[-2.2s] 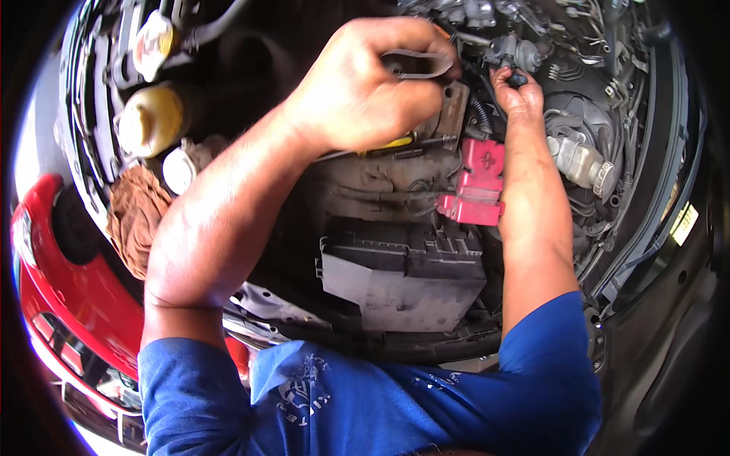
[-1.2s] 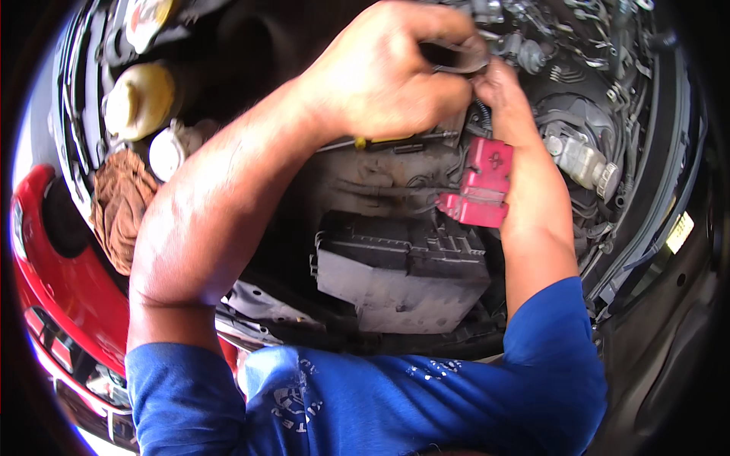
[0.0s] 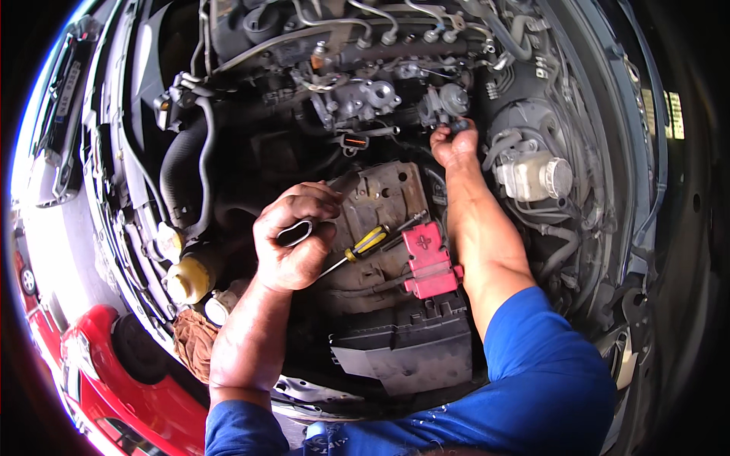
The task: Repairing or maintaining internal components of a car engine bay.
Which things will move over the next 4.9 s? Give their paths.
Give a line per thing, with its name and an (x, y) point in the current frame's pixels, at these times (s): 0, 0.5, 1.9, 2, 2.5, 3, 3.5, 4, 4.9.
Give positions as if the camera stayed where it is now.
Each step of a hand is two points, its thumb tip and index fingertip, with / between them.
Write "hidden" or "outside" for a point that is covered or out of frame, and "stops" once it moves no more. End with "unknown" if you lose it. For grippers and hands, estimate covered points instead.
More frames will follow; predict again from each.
metal pipe: (319, 207) (312, 226) (316, 224) (312, 226) (317, 203) (413, 135) (418, 130) (477, 110) (414, 139)
ratchet wrench: (457, 125) (434, 124) (447, 125) (447, 125) hidden hidden hidden hidden hidden
left hand: (329, 229)/(331, 218) (332, 228)/(337, 216) (329, 230)/(334, 215) (327, 232)/(332, 216) (322, 231)/(318, 219) (385, 157)/(383, 138) (398, 140)/(407, 125) (470, 125)/(473, 103) (407, 151)/(407, 122)
right hand: (460, 116)/(452, 118) (437, 118)/(433, 122) (452, 115)/(443, 120) (456, 113)/(443, 117) (402, 130)/(404, 129) (420, 120)/(418, 124) (424, 121)/(420, 125) (439, 118)/(431, 121) (426, 120)/(419, 123)

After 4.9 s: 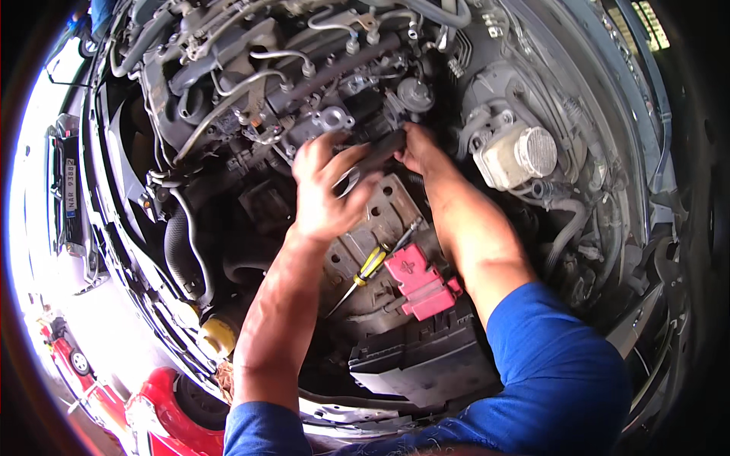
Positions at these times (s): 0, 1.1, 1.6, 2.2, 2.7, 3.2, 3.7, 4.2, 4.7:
metal pipe: (374, 157) (416, 93) (371, 164) (377, 131) (388, 119) (401, 107) (433, 72) (351, 177) (391, 126)
left hand: (371, 172)/(361, 143) (440, 79)/(437, 80) (369, 185)/(355, 149) (389, 136)/(376, 96) (407, 100)/(402, 101) (419, 84)/(415, 89) (452, 80)/(441, 84) (347, 204)/(312, 157) (405, 117)/(400, 97)

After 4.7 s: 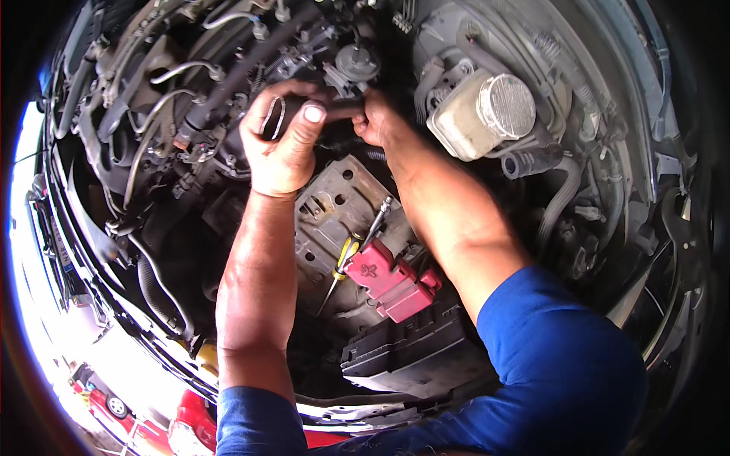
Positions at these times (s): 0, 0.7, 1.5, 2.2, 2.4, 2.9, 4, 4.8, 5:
metal pipe: (314, 112) (330, 85) (361, 85) (329, 120) (308, 166) (319, 119) (320, 98) (325, 84) (326, 80)
left hand: (325, 97)/(320, 74) (353, 57)/(343, 69) (378, 24)/(365, 45) (339, 122)/(323, 95) (302, 199)/(260, 166) (314, 112)/(298, 91) (343, 72)/(335, 82) (351, 58)/(341, 71) (355, 56)/(346, 71)
right hand: (361, 94)/(358, 98) (360, 86)/(354, 94) (365, 83)/(358, 95) (357, 87)/(349, 95) (345, 106)/(337, 106) (355, 95)/(348, 101) (356, 91)/(354, 97) stops

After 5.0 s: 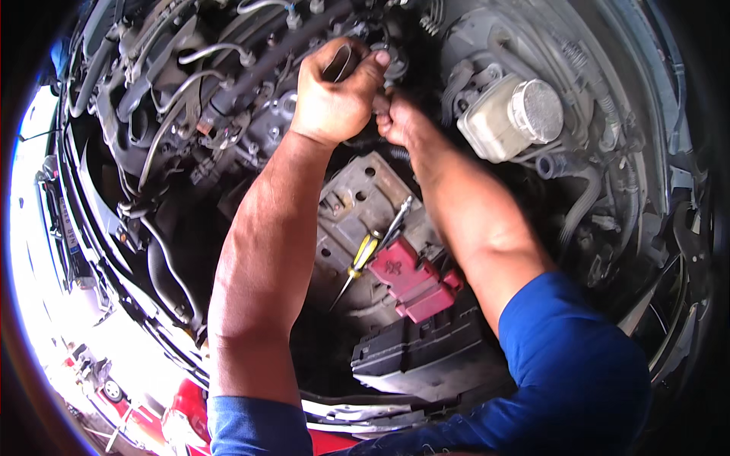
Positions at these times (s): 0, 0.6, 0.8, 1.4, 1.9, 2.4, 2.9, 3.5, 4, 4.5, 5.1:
metal pipe: (355, 75) (326, 102) (326, 124) (330, 170) (252, 299) (319, 263) (333, 252) stops
ratchet wrench: hidden hidden hidden hidden (391, 111) (408, 118) (437, 169) (415, 190) (374, 179) (415, 210) (363, 129)
deep socket: hidden hidden hidden hidden (384, 251) (384, 251) hidden hidden hidden hidden (306, 165)
left hand: (389, 52)/(379, 66) (366, 93)/(361, 93) (361, 125)/(359, 104) (342, 193)/(341, 161) (271, 301)/(258, 270) (322, 280)/(317, 258) (401, 232)/(410, 203) (381, 255)/(371, 216) (374, 194)/(367, 190) (352, 210)/(337, 201) (294, 146)/(314, 150)
right hand: (382, 86)/(379, 94) (380, 93)/(380, 98) (384, 94)/(376, 97) (382, 96)/(376, 99) (388, 90)/(386, 89) (387, 103)/(385, 108) (419, 174)/(398, 145) (429, 199)/(406, 189) (383, 194)/(364, 166) (375, 215)/(356, 195) (382, 185)/(323, 134)

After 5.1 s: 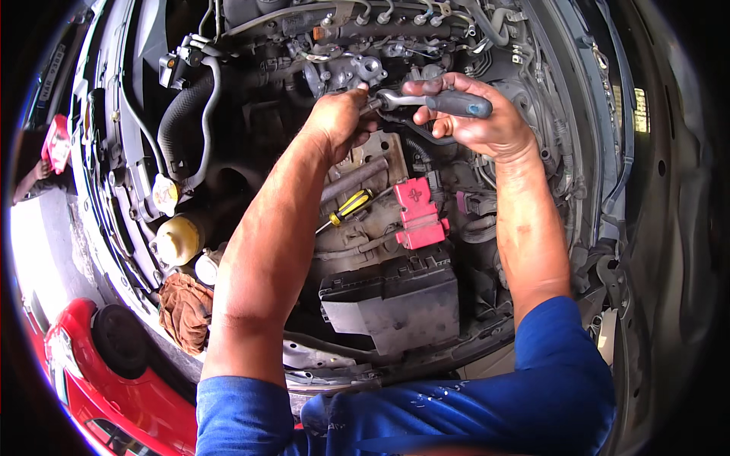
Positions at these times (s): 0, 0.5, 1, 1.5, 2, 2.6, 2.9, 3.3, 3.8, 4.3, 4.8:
metal pipe: (351, 180) (351, 180) (351, 180) (356, 173) (358, 174) (362, 173) (360, 173) (361, 174) (368, 148) (444, 75) (443, 86)
ratchet wrench: (436, 103) (430, 83) (430, 102) (412, 103) (442, 106) (434, 105) (445, 108) (408, 103) (409, 100) hidden hidden
left hand: (363, 91)/(369, 104) (299, 205)/(299, 189) (304, 211)/(302, 196) (319, 208)/(317, 176) (322, 208)/(321, 176) (325, 206)/(326, 175) (324, 206)/(325, 177) (326, 205)/(327, 175) (322, 182)/(326, 156) (428, 71)/(464, 75) (459, 97)/(460, 88)
right hand: (466, 124)/(428, 89) (416, 91)/(431, 91) (426, 97)/(426, 104) (401, 109)/(412, 103) (425, 97)/(425, 105) (417, 100)/(422, 104) (431, 100)/(428, 105) (398, 110)/(407, 106) (399, 105)/(408, 99) (392, 107)/(401, 100) (391, 99)/(401, 88)

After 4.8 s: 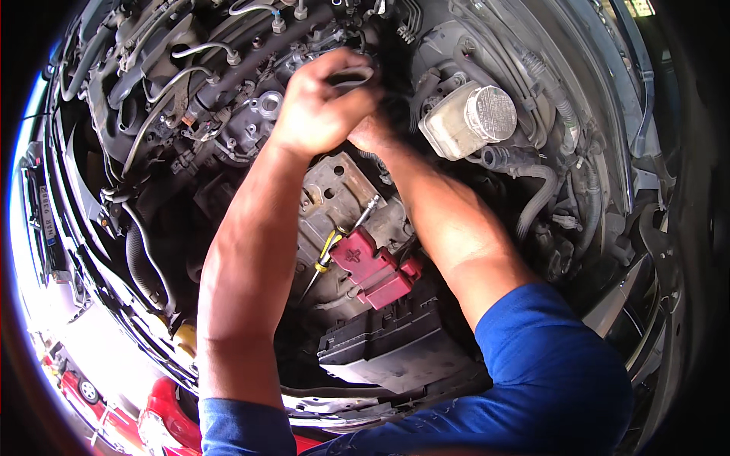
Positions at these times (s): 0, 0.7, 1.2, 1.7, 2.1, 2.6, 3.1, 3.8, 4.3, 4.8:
metal pipe: (354, 82) (395, 46) (382, 53) (185, 255) (285, 240) (312, 238) stops
ratchet wrench: hidden hidden hidden (332, 112) (293, 126) (286, 227) (298, 208) (308, 192) stops
left hand: (371, 90)/(370, 77) (401, 64)/(399, 67) (399, 69)/(384, 60) (163, 225)/(171, 202) (238, 245)/(248, 238) (283, 260)/(270, 258) (292, 191)/(280, 193) (304, 196)/(277, 205) (299, 198)/(272, 205) (307, 209)/(283, 194)
right hand: (329, 112)/(337, 92) (340, 112)/(350, 95) (342, 113)/(349, 97) (346, 118)/(348, 97) (341, 111)/(342, 82) (333, 170)/(331, 168) (339, 186)/(359, 178) (344, 150)/(363, 117) unknown

